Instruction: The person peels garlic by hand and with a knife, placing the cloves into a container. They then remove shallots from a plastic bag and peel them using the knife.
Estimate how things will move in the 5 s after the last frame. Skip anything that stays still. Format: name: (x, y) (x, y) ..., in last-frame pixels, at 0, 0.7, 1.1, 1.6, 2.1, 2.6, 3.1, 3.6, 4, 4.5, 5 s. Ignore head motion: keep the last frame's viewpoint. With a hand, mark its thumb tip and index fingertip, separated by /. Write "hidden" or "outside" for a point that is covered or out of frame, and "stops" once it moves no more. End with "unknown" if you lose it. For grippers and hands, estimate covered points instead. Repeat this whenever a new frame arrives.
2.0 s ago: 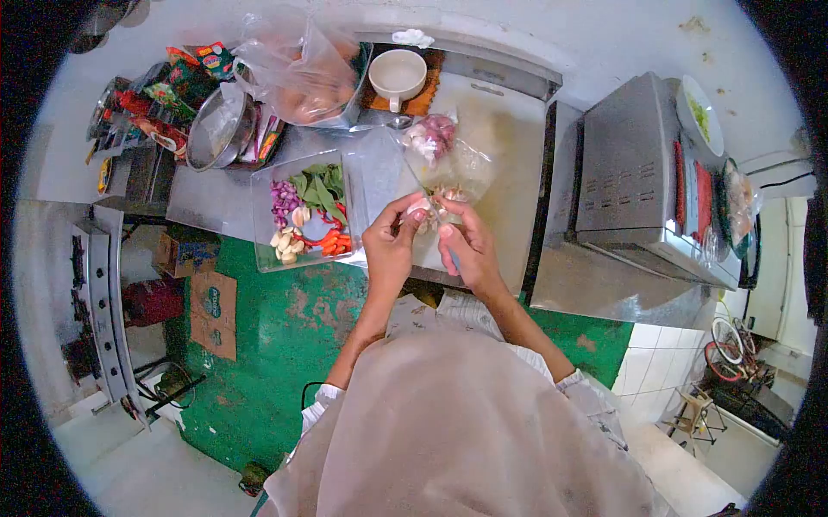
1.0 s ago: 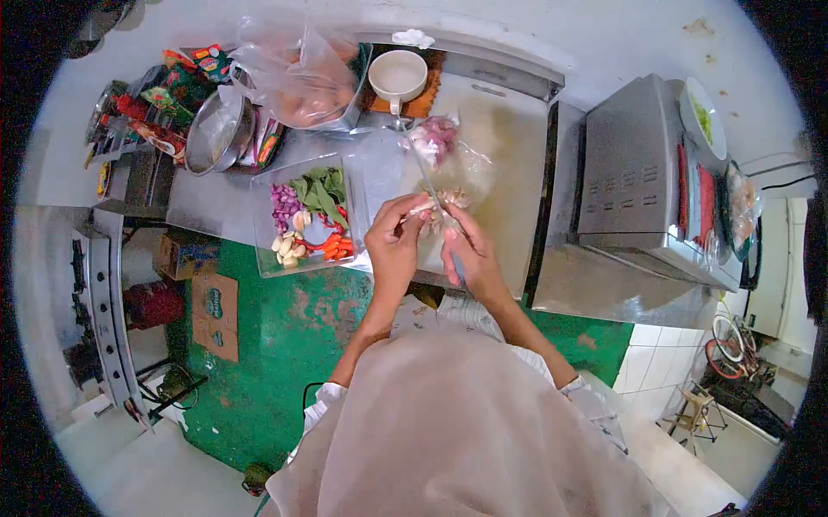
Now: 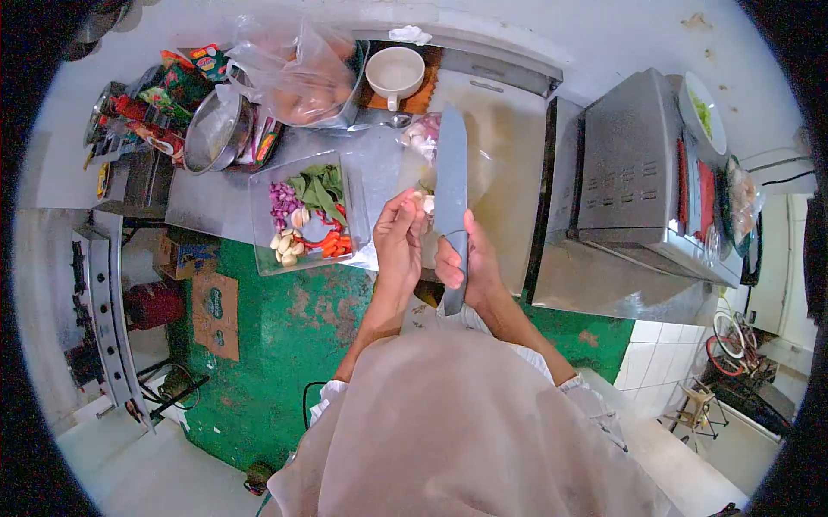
gray kitchen knife: (452, 204) (460, 198) (454, 204) (452, 193) (411, 204) (410, 201) (431, 192) (445, 187) (445, 195) (414, 203) (428, 198)
garlic clove: (422, 200) (403, 194) (400, 199) (406, 195) (407, 192) (412, 200) (420, 208) (422, 202) stops
left hand: (406, 201)/(410, 191) (402, 192)/(403, 184) (392, 196)/(392, 187) (398, 196)/(401, 185) (401, 200)/(403, 185) (407, 208)/(406, 193) (424, 204)/(418, 189) (408, 201)/(413, 192) (407, 195)/(415, 185) (411, 195)/(416, 180) (424, 200)/(414, 186)
right hand: (476, 204)/(461, 251) (470, 205)/(452, 209) (468, 200)/(458, 222) (465, 198)/(451, 197) (432, 228)/(435, 191) (431, 234)/(426, 194) (448, 213)/(434, 200) (456, 195)/(443, 189) (460, 206)/(459, 185) (441, 228)/(446, 184) (445, 222)/(436, 199)

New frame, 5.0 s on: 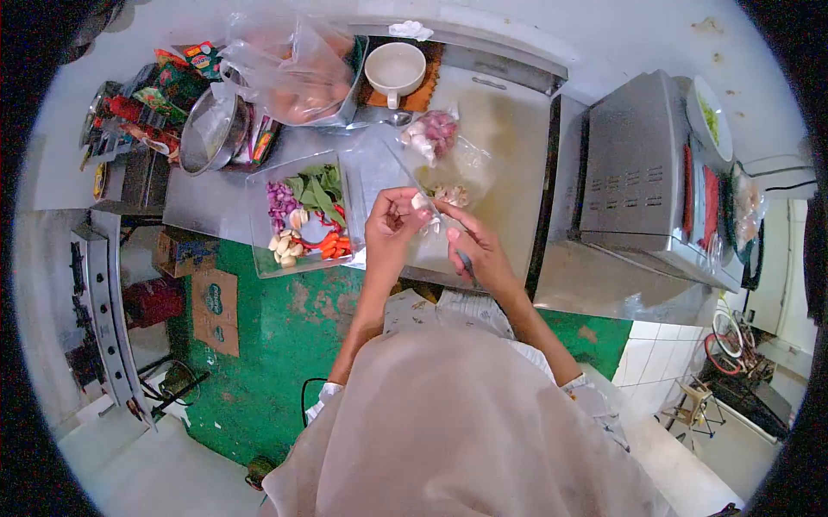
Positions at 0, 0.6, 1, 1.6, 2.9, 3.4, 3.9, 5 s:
gray kitchen knife: (430, 203) (447, 199) (434, 196) (459, 198) (444, 202) (448, 200) (467, 195) (496, 204)
garlic clove: (420, 202) (421, 203) (421, 206) (420, 206) (418, 205) (408, 204) (394, 208) hidden
left hand: (425, 205)/(415, 190) (418, 199)/(415, 186) (427, 205)/(416, 194) (423, 208)/(413, 195) (409, 199)/(408, 182) (401, 200)/(402, 184) (389, 205)/(388, 192) (296, 219)/(290, 206)
right hand: (446, 228)/(437, 203) (465, 208)/(447, 235) (447, 218)/(437, 201) (465, 201)/(458, 191) (456, 215)/(445, 200) (458, 210)/(446, 200) (476, 202)/(466, 193) (501, 209)/(496, 199)

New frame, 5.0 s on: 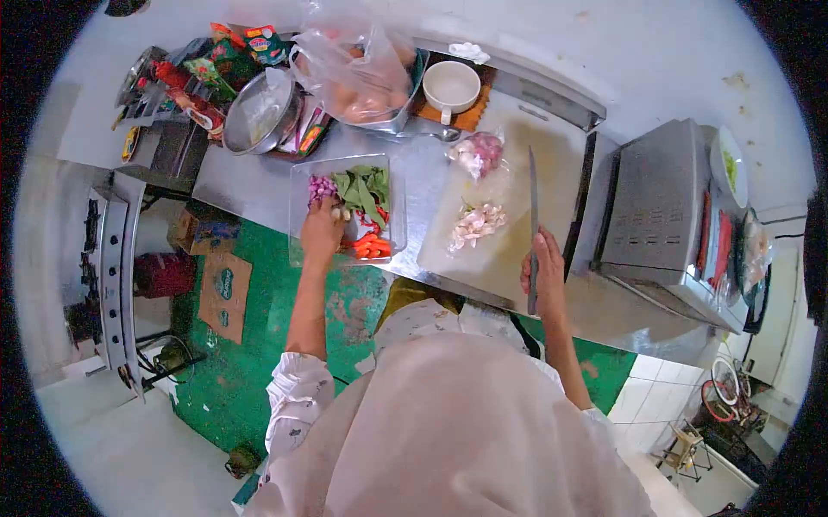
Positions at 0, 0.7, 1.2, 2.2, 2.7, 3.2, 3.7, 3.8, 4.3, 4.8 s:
gray kitchen knife: (534, 226) (483, 240) (457, 227) (449, 224) (474, 215) (479, 212) (503, 210) (503, 210) (509, 213) (480, 224)
garlic clove: (336, 213) (458, 224) (441, 223) (435, 217) (438, 204) (449, 199) (447, 202) (451, 204) (467, 207) (468, 209)
left hand: (337, 214)/(332, 201) (464, 224)/(460, 207) (443, 221)/(443, 208) (438, 217)/(438, 206) (440, 210)/(444, 200) (459, 206)/(458, 202) (447, 198)/(448, 197) (449, 201)/(448, 197) (460, 207)/(461, 200) (462, 211)/(460, 201)
right hand: (540, 231)/(534, 222) (491, 266)/(493, 225) (468, 261)/(478, 219) (449, 238)/(455, 208) (486, 229)/(466, 238) (492, 224)/(476, 234) (513, 212)/(505, 235) (514, 210)/(506, 237) (516, 217)/(504, 220) (491, 242)/(480, 215)

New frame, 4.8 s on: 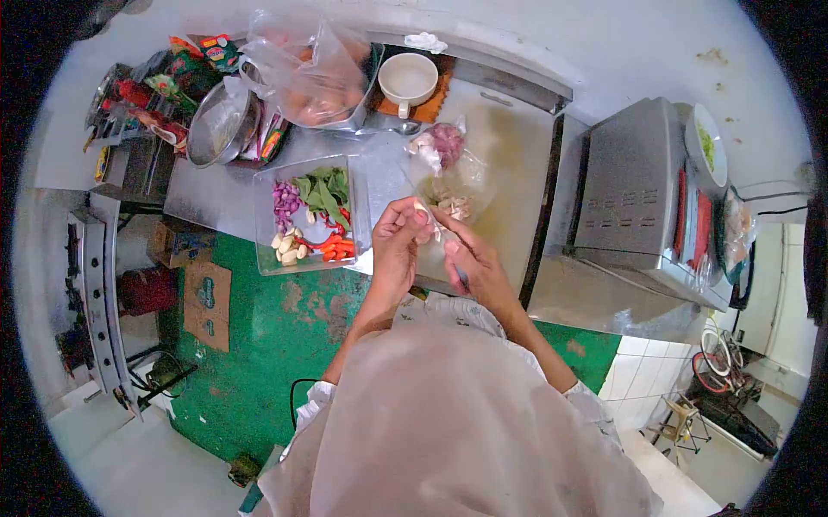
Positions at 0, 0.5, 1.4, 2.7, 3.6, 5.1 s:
gray kitchen knife: (436, 222) (439, 207) (454, 211) (445, 212) (449, 216) (421, 213)
right hand: (447, 240)/(436, 213) (453, 229)/(441, 212) (460, 213)/(450, 217) (457, 223)/(441, 214) (457, 217)/(448, 220) (433, 241)/(436, 211)

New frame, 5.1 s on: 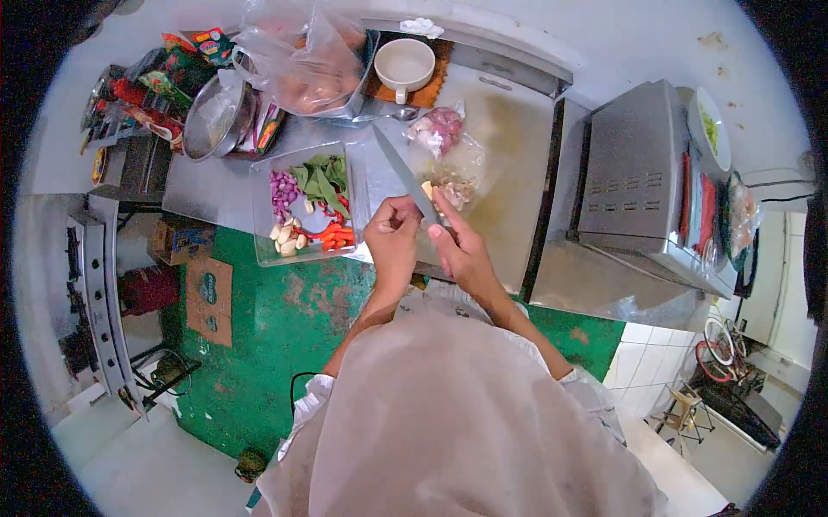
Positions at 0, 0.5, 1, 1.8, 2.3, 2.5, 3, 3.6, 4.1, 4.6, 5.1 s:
gray kitchen knife: (420, 198) (425, 194) (449, 192) (414, 196) (410, 194) (412, 193) (439, 184) (439, 174) (509, 173) (519, 186) (514, 181)
garlic clove: (427, 190) (429, 189) (427, 194) (425, 190) (425, 190) (426, 191) (405, 194) (279, 235) hidden hidden hidden
small plastic bag of shallots: (439, 131) (439, 131) (439, 131) (439, 131) (439, 131) (439, 131) (439, 131) (439, 131) (439, 131) (441, 124) (394, 123)
left hand: (414, 205)/(415, 197) (419, 201)/(418, 192) (420, 197)/(419, 190) (409, 195)/(412, 190) (408, 195)/(411, 190) (410, 198)/(412, 195) (395, 192)/(397, 184) (278, 238)/(275, 229) (396, 156)/(392, 142) (451, 141)/(436, 102) (389, 130)/(381, 95)
right hand: (434, 225)/(435, 195) (434, 217)/(436, 190) (456, 195)/(448, 188) (433, 223)/(442, 183) (429, 222)/(434, 180) (429, 216)/(432, 185) (445, 193)/(448, 181) (444, 188)/(454, 169) (502, 186)/(524, 163) (511, 212)/(531, 187) (507, 195)/(529, 175)

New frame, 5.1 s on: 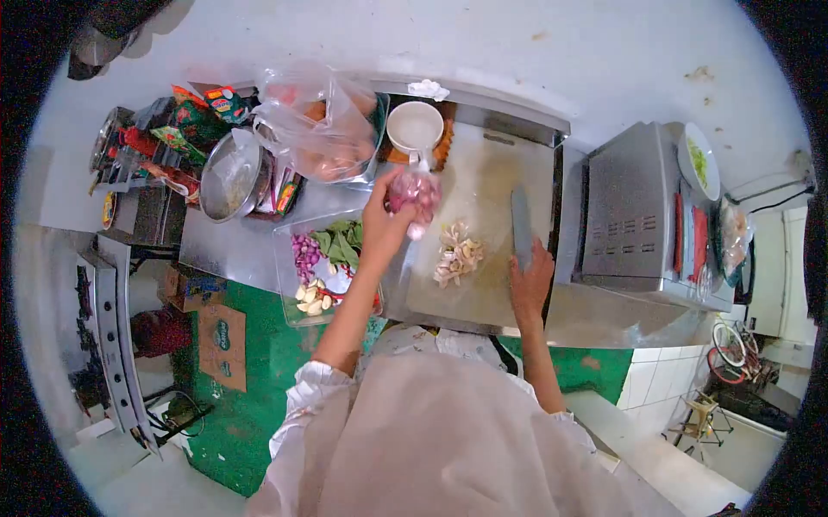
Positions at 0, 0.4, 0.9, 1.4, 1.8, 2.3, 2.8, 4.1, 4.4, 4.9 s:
small plastic bag of shallots: (414, 195) (417, 242) (444, 248) (497, 251) (488, 253) (478, 251) (542, 264) (527, 263) (528, 264) (482, 272)
clear plastic container of vegetables: (327, 266) (327, 266) (325, 268) (321, 264) (325, 267) (323, 270) (305, 262) (329, 272) (341, 270) (333, 236)
left hand: (411, 204)/(400, 169) (417, 258)/(401, 208) (388, 301)/(359, 266) (364, 312)/(357, 281) (366, 321)/(361, 288) (362, 321)/(359, 288) (394, 281)/(382, 258) (296, 303)/(291, 295) (296, 288)/(289, 281) (288, 250)/(280, 243)
right hand: (517, 252)/(537, 232) (443, 221)/(438, 207) (469, 242)/(471, 236) (527, 239)/(529, 237) (522, 233)/(517, 236) (508, 234)/(504, 239) (573, 256)/(569, 257) (558, 256)/(555, 254) (558, 258)/(556, 256) (512, 264)/(508, 265)

